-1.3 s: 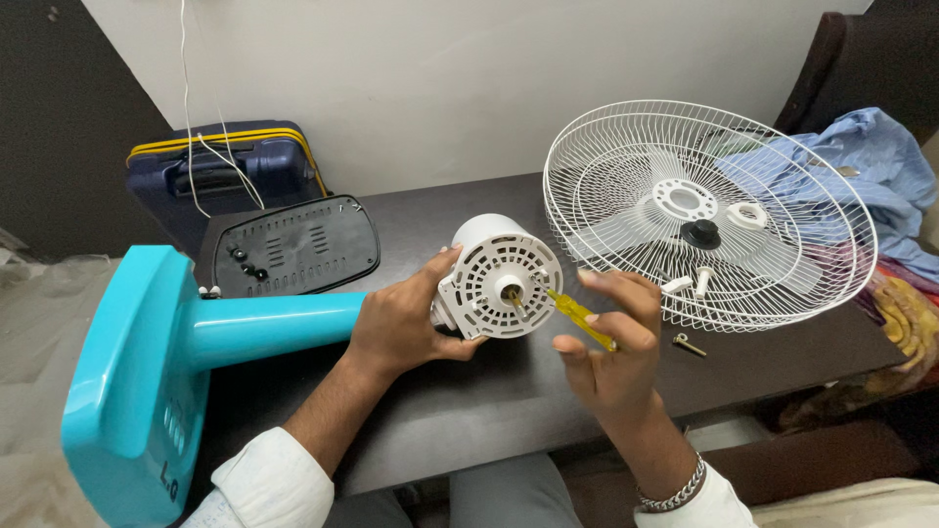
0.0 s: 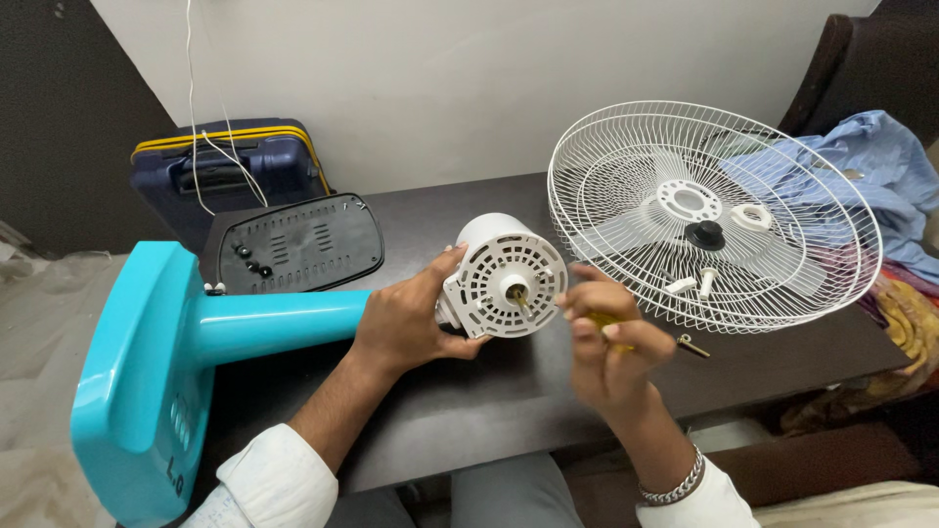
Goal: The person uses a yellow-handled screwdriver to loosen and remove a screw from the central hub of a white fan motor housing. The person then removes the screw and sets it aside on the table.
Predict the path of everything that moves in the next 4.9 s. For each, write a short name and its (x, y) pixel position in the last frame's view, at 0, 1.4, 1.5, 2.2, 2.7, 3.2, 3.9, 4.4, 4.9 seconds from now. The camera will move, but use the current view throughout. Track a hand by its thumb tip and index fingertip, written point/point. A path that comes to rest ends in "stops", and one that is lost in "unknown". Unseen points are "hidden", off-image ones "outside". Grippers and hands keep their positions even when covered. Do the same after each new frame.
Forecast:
yellow-handled screwdriver: (599, 321) (574, 295) (578, 292) (588, 294) (617, 285) (644, 299) (635, 331) (662, 323) (667, 335)
small metal screw: (544, 276) (545, 279) (545, 279) (541, 281) (564, 276) (590, 290) (614, 318) stops
right hand: (580, 319)/(610, 327) (544, 288)/(543, 270) (539, 293)/(546, 263) (546, 291)/(552, 276) (567, 286)/(576, 268) (598, 301)/(594, 289) (625, 342)/(620, 317) (636, 319)/(635, 297) (669, 308)/(666, 319)

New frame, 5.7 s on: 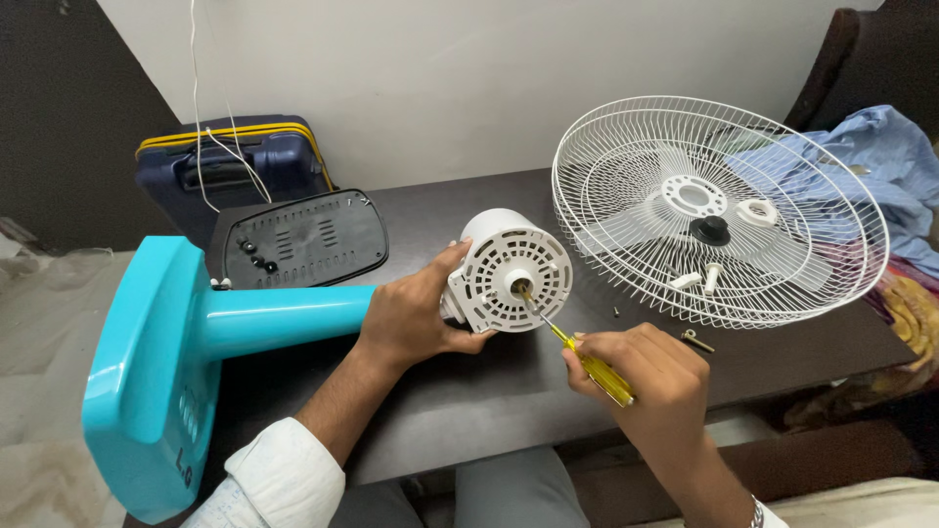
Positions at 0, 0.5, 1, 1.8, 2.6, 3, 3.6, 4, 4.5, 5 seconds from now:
yellow-handled screwdriver: (584, 359) (579, 360) (564, 354) (558, 346) (558, 337) (560, 337) (566, 327) (569, 324) (569, 327) (562, 340)
right hand: (564, 352)/(587, 346) (552, 360)/(584, 349) (537, 359)/(560, 334) (551, 385)/(583, 389) (549, 369)/(564, 363) (548, 389)/(573, 354) (579, 348)/(587, 333) (574, 342)/(592, 329) (573, 353)/(609, 341) (569, 365)/(573, 345)

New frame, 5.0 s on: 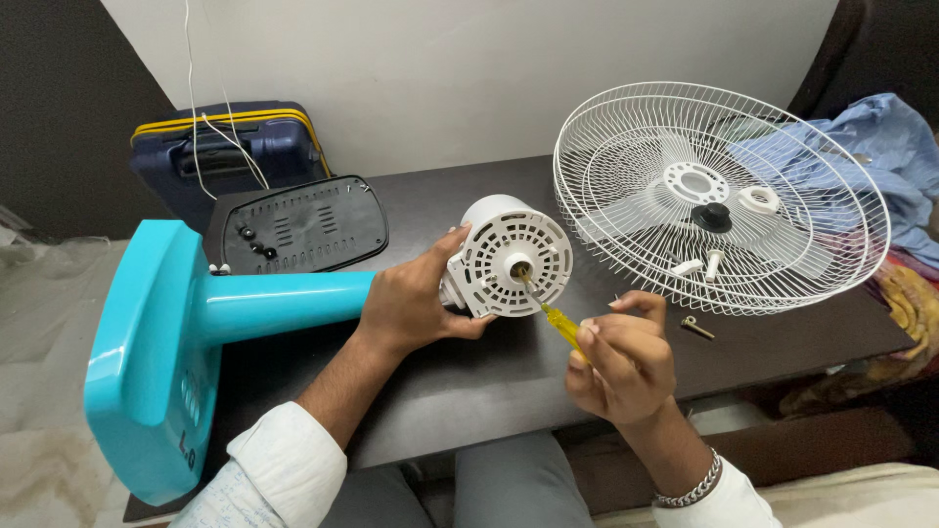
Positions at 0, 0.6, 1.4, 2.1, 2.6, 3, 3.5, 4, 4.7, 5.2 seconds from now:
yellow-handled screwdriver: (563, 326) (560, 321) (558, 322) (597, 313) (565, 308) (562, 304) (568, 305) (561, 310) hidden hidden
small metal screw: (530, 290) (531, 291) (528, 290) (530, 294) (526, 291) (529, 295) (527, 296) (527, 293) (601, 284) (625, 304)
right hand: (570, 351)/(575, 331) (551, 350)/(567, 349) (573, 349)/(563, 342) (551, 308)/(567, 292) (524, 294)/(538, 283) (530, 298)/(538, 285) (523, 299)/(541, 287) (524, 299)/(538, 288) (608, 300)/(613, 286) (628, 317)/(634, 308)

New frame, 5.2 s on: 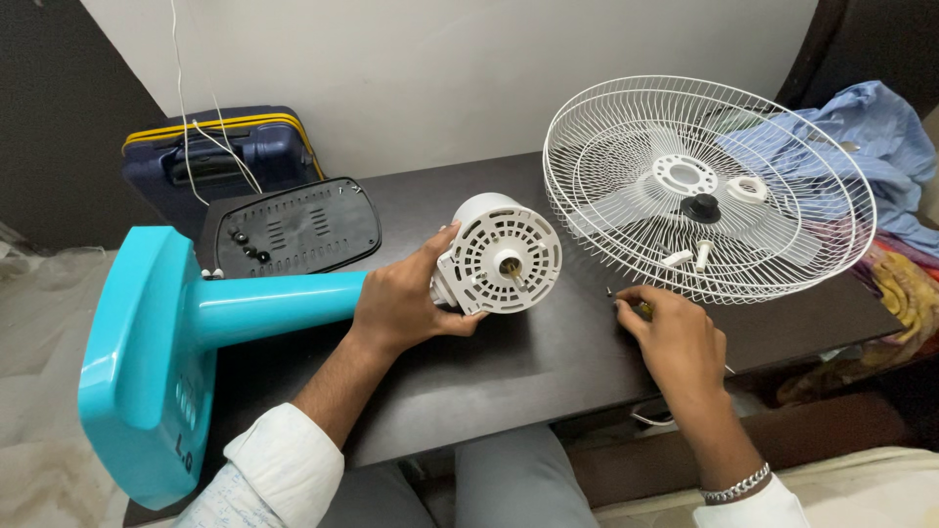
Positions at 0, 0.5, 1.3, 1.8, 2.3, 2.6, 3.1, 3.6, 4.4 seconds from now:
yellow-handled screwdriver: hidden hidden (536, 329) (535, 330) (522, 324) (537, 327) (530, 318) (520, 314) (503, 302)
right hand: (620, 311)/(625, 302) (646, 294)/(638, 282) (518, 324)/(533, 318) (515, 326)/(533, 320) (510, 319)/(535, 324) (523, 319)/(556, 332) (515, 306)/(547, 319) (494, 318)/(543, 305) (489, 331)/(502, 308)

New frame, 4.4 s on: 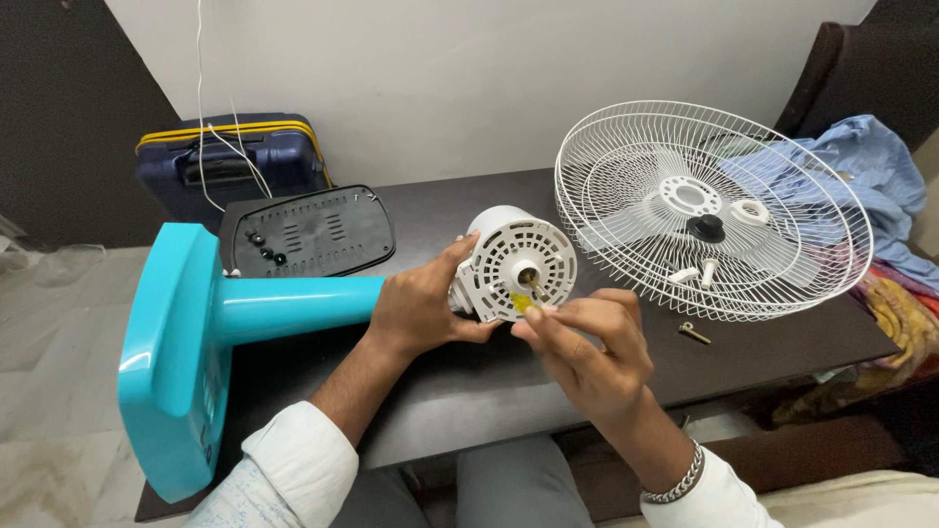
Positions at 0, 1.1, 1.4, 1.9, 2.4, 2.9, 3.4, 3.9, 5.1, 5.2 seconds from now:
right hand: (512, 336)/(529, 314) (529, 314)/(539, 296) (524, 316)/(537, 288) (514, 342)/(531, 310) (526, 353)/(523, 340) (529, 355)/(522, 365) (509, 356)/(511, 363) (511, 350)/(525, 341) (543, 325)/(555, 313) (538, 327)/(547, 311)

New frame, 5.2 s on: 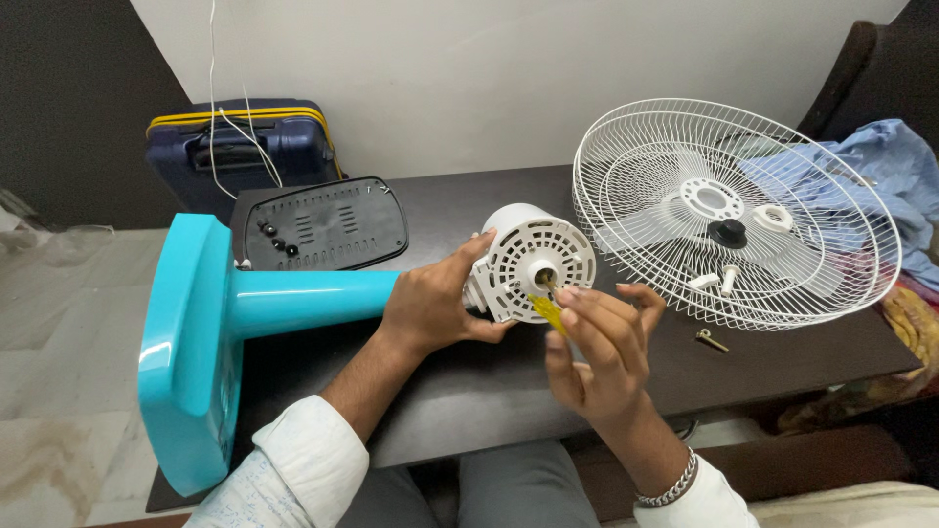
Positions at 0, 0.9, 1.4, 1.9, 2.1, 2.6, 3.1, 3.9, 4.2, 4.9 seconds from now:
yellow-handled screwdriver: (550, 312) (545, 337) (545, 343) (602, 370) (545, 347) (544, 323) (537, 323) (539, 319) stops
right hand: (552, 332)/(563, 317) (538, 347)/(558, 345) (518, 352)/(536, 330) (565, 348)/(573, 340) (513, 322)/(519, 292) (513, 301)/(522, 273) (522, 298)/(520, 275) (537, 294)/(518, 274) (529, 301)/(513, 267) (543, 292)/(514, 266)

